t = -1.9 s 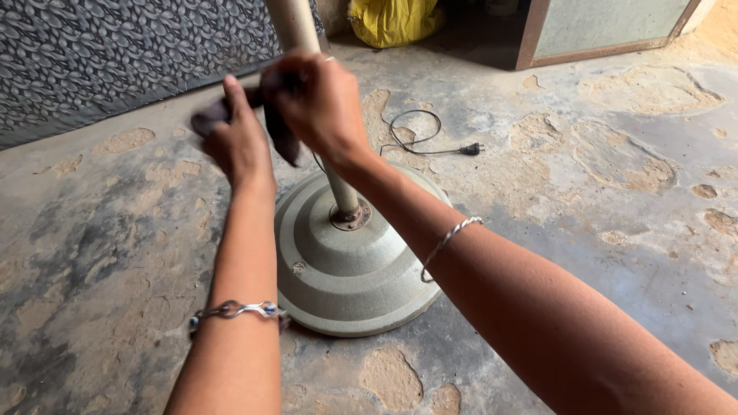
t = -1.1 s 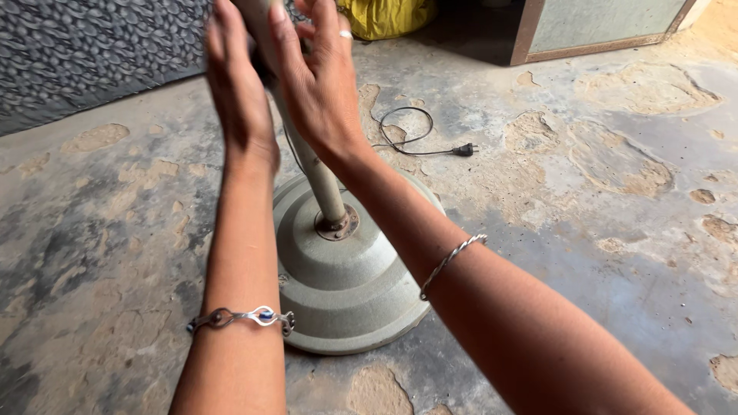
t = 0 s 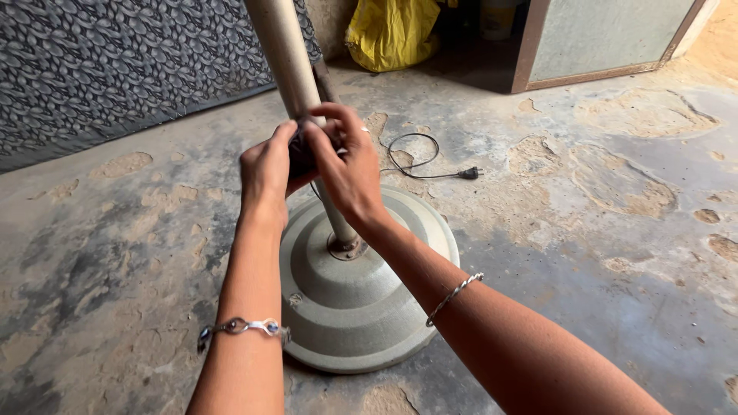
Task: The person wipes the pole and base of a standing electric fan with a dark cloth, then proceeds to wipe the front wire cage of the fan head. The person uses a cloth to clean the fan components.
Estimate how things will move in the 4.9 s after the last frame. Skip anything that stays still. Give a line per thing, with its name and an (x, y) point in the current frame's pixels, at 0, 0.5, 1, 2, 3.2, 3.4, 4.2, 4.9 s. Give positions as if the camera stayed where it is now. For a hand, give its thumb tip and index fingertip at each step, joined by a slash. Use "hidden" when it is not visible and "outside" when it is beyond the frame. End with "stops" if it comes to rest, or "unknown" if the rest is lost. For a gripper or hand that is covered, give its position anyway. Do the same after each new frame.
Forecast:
dark cloth: (306, 151) (311, 63) (334, 136) (337, 170) (305, 72) (330, 149) (325, 169) (255, 160)
left hand: (283, 121)/(301, 133) (279, 85)/(289, 90) (320, 109)/(320, 121) (335, 168)/(328, 170) (272, 94)/(292, 85) (293, 133)/(314, 137) (289, 142)/(314, 152) (245, 144)/(256, 146)
right hand: (307, 129)/(311, 111) (319, 74)/(330, 31) (312, 157)/(330, 131) (316, 192)/(346, 163) (321, 60)/(321, 22) (346, 125)/(332, 120) (338, 127)/(319, 141) (263, 158)/(252, 135)

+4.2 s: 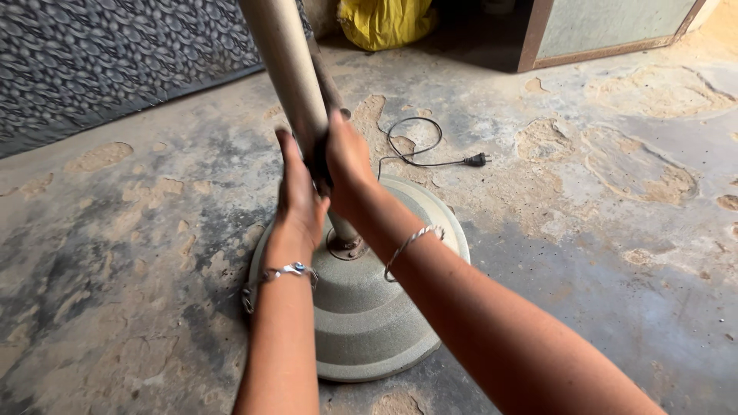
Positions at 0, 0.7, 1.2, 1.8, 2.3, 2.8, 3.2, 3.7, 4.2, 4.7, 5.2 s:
dark cloth: (323, 159) (243, 152) (237, 122) (281, 159) (285, 88) (311, 137) (273, 1) (360, 171) (280, 3) (317, 106) (304, 70)
left hand: (281, 131)/(310, 141) (232, 135)/(246, 136) (233, 124)/(214, 96) (279, 134)/(299, 126) (247, 49)/(253, 38) (253, 79)/(310, 120) (214, 28)/(251, 17) (303, 151)/(303, 159) (227, 45)/(241, 25) (295, 122)/(299, 121) (270, 35)/(290, 33)
right hand: (336, 112)/(316, 129) (250, 151)/(237, 125) (297, 90)/(285, 66) (299, 110)/(293, 51) (321, 112)/(323, 110) (324, 151)/(323, 131) outside (309, 178)/(329, 184) outside/(277, 27) (302, 131)/(327, 61) (319, 36)/(286, 56)

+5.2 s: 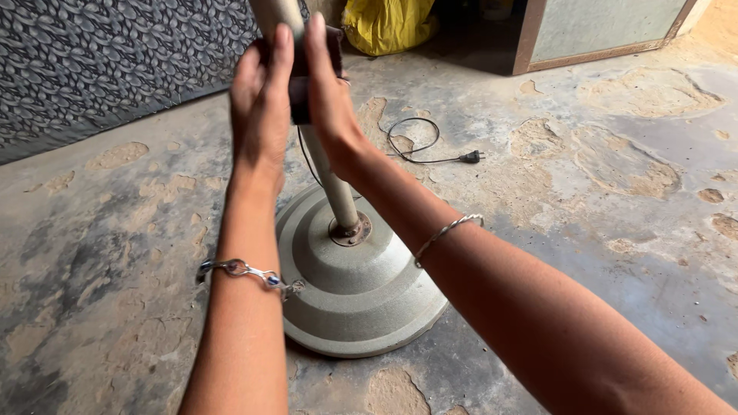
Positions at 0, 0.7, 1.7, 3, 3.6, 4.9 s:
dark cloth: (307, 76) (359, 189) (344, 209) (292, 114) (298, 113) (308, 85)
left hand: (277, 46)/(295, 44) (325, 86)/(301, 62) (313, 174)/(332, 178) (265, 101)/(274, 88) (266, 111)/(295, 85) (309, 89)/(292, 55)
right hand: (321, 46)/(291, 64) (358, 156)/(345, 174) (358, 160)/(341, 183) (292, 92)/(325, 43) (326, 93)/(313, 89) (326, 70)/(315, 42)

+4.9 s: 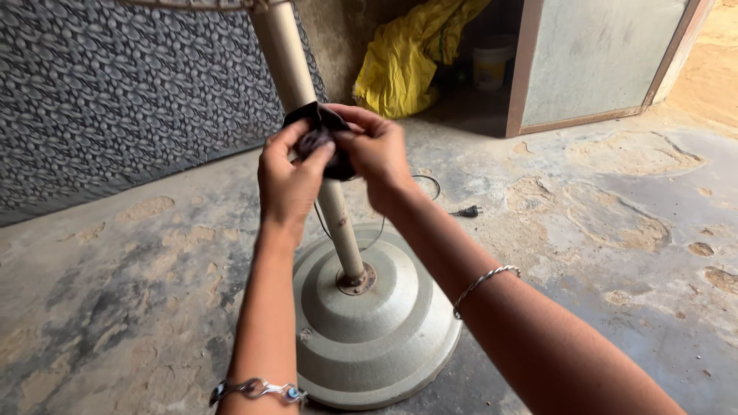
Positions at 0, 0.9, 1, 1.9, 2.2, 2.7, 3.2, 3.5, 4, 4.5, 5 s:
dark cloth: (321, 141) (341, 199) (339, 146) (347, 186) (349, 198) (365, 268) (357, 288) (309, 265) (354, 268) (357, 268) (360, 272)
left hand: (322, 145)/(308, 116) (336, 163)/(312, 133) (331, 141)/(321, 122) (351, 139)/(316, 133) (344, 126)/(321, 121) (348, 155)/(332, 149) (343, 304)/(327, 284) (273, 274)/(277, 273) (320, 269)/(319, 262) (358, 299)/(333, 263) (344, 303)/(331, 269)
right hand: (337, 129)/(329, 105) (321, 213)/(338, 185) (312, 164)/(338, 126) (313, 193)/(332, 151) (318, 215)/(342, 192) (355, 286)/(373, 258) (383, 302)/(366, 296) (318, 285)/(318, 289) (358, 267)/(363, 259) (363, 281)/(365, 251) (365, 290)/(369, 269)

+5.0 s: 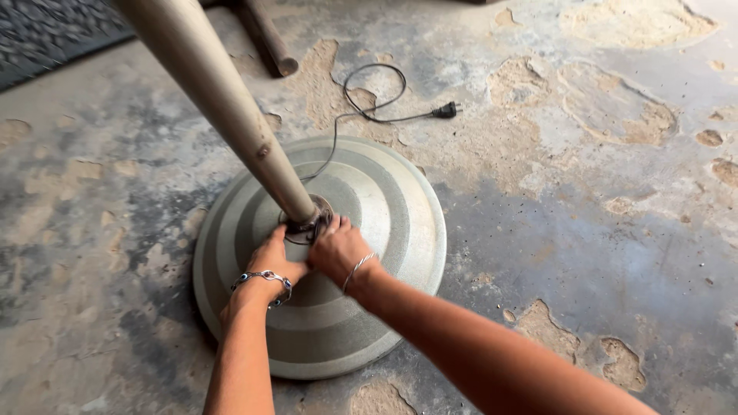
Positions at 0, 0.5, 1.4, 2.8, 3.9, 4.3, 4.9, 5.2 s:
dark cloth: (319, 227) (264, 235) (287, 241) (320, 221) hidden hidden hidden hidden
left hand: (305, 265)/(285, 225) (276, 250)/(259, 227) (279, 245)/(281, 232) (326, 247)/(293, 219) unknown
right hand: (328, 247)/(330, 222) (272, 209)/(268, 230) (337, 248)/(325, 223) (330, 224)/(318, 193) unknown

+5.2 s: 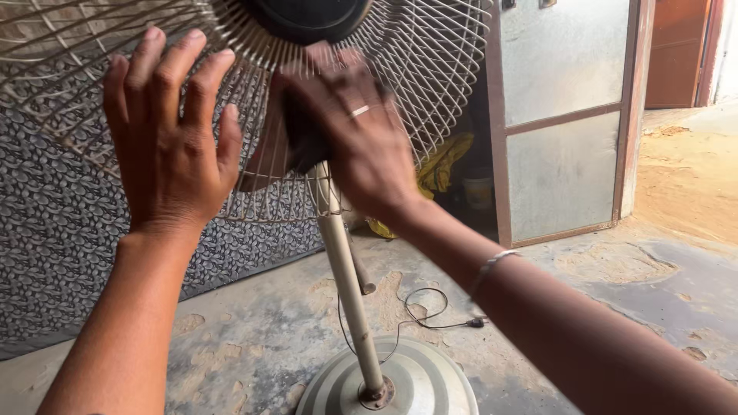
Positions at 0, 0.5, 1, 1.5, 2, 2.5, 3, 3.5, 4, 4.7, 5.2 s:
dark cloth: (311, 124) (246, 120) (286, 127) (260, 165) (254, 138) (258, 153) (267, 142) (288, 131) (290, 142) (307, 88) (333, 95)
left hand: (231, 108)/(220, 62) (162, 100)/(143, 67) (161, 95)/(147, 75) (152, 125)/(160, 107) (209, 110)/(167, 93) (203, 111)/(146, 83) (223, 99)/(170, 73) (249, 116)/(210, 82) (216, 126)/(185, 92) (235, 144)/(220, 106) (268, 139)/(221, 113)
right hand: (341, 124)/(300, 69) (236, 152)/(193, 103) (286, 137)/(267, 120) (259, 167)/(238, 157) (264, 161)/(251, 144) (261, 160)/(236, 140) (270, 158)/(248, 134) (285, 138)/(272, 129) (290, 169)/(272, 157) (300, 124)/(288, 114) (322, 125)/(312, 119)

